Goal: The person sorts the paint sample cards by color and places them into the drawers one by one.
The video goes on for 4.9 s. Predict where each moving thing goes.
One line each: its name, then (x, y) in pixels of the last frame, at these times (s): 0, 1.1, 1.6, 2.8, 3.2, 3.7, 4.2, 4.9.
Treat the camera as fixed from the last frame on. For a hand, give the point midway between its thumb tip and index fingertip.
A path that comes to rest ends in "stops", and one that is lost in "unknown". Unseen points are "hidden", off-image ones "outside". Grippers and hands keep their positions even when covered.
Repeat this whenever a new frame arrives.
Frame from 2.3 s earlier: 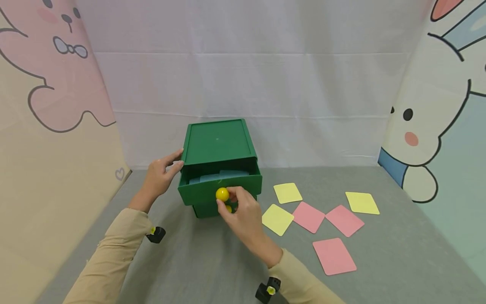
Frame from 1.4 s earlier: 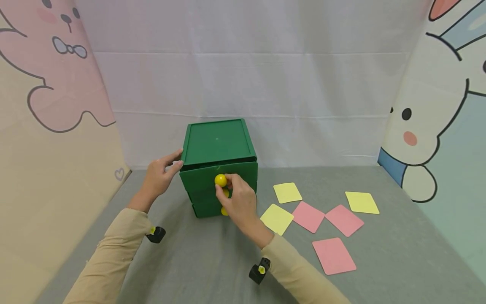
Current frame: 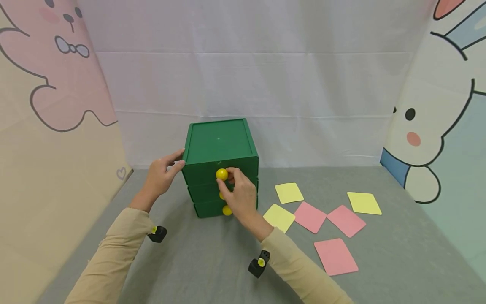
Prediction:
green drawer with yellow knob: (223, 193) (224, 192) (224, 193) (227, 217) (227, 223) (228, 228) stops
right hand: (220, 177) (222, 195) (223, 197) (225, 224) (226, 231) (227, 237) (227, 237) (256, 231)

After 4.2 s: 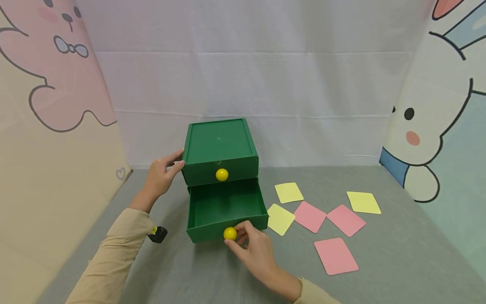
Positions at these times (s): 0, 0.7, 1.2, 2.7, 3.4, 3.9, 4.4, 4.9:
pink paint sample card: (336, 256) (336, 256) (336, 256) (338, 254) (310, 212) (279, 186) (234, 196) (218, 206)
right hand: (228, 237) (257, 231) (316, 239) (340, 240) (315, 199) (287, 173) (242, 182) (225, 194)

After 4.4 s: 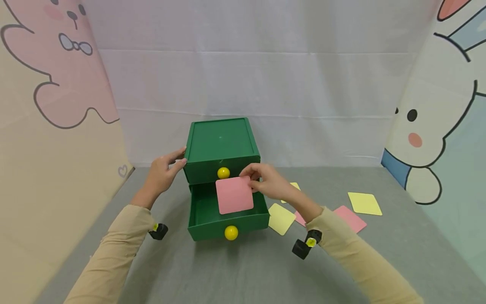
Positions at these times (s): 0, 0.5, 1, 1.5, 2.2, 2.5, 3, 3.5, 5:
pink paint sample card: (235, 195) (219, 205) (213, 212) stops
right hand: (243, 181) (227, 193) (221, 202) (220, 206) (222, 204) (224, 199) (249, 189) (307, 196) (351, 223)

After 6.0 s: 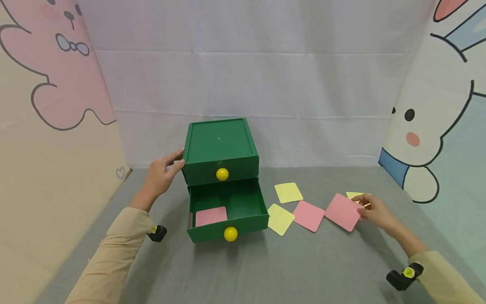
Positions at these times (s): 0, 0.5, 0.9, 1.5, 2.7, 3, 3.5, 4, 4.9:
pink paint sample card: (343, 212) (339, 198) (327, 185) (280, 174) (224, 210) (223, 211) stops
right hand: (353, 206) (348, 191) (337, 176) (289, 165) (229, 202) (230, 203) (229, 203) (233, 195) (295, 187)

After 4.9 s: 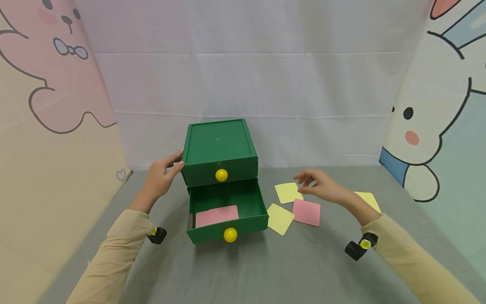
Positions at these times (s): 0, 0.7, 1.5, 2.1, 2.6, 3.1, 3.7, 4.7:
pink paint sample card: (306, 213) (307, 212) (306, 212) (307, 209) (310, 189) (287, 173) (246, 192) (234, 210)
right hand: (294, 187) (309, 208) (308, 210) (315, 199) (317, 178) (294, 161) (253, 178) (241, 199)

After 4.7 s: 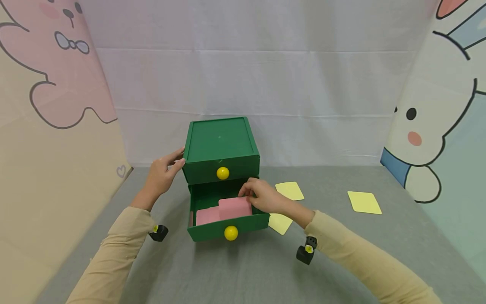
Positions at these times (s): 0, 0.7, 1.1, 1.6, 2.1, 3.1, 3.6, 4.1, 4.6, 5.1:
green drawer with yellow knob: (229, 228) (229, 228) (229, 228) (229, 228) (229, 228) (229, 226) (228, 222) (227, 213) (226, 206) (225, 199)
right hand: (242, 198) (245, 191) (250, 188) (243, 224) (232, 235) (229, 234) (228, 229) (228, 219) (226, 212) (226, 203)

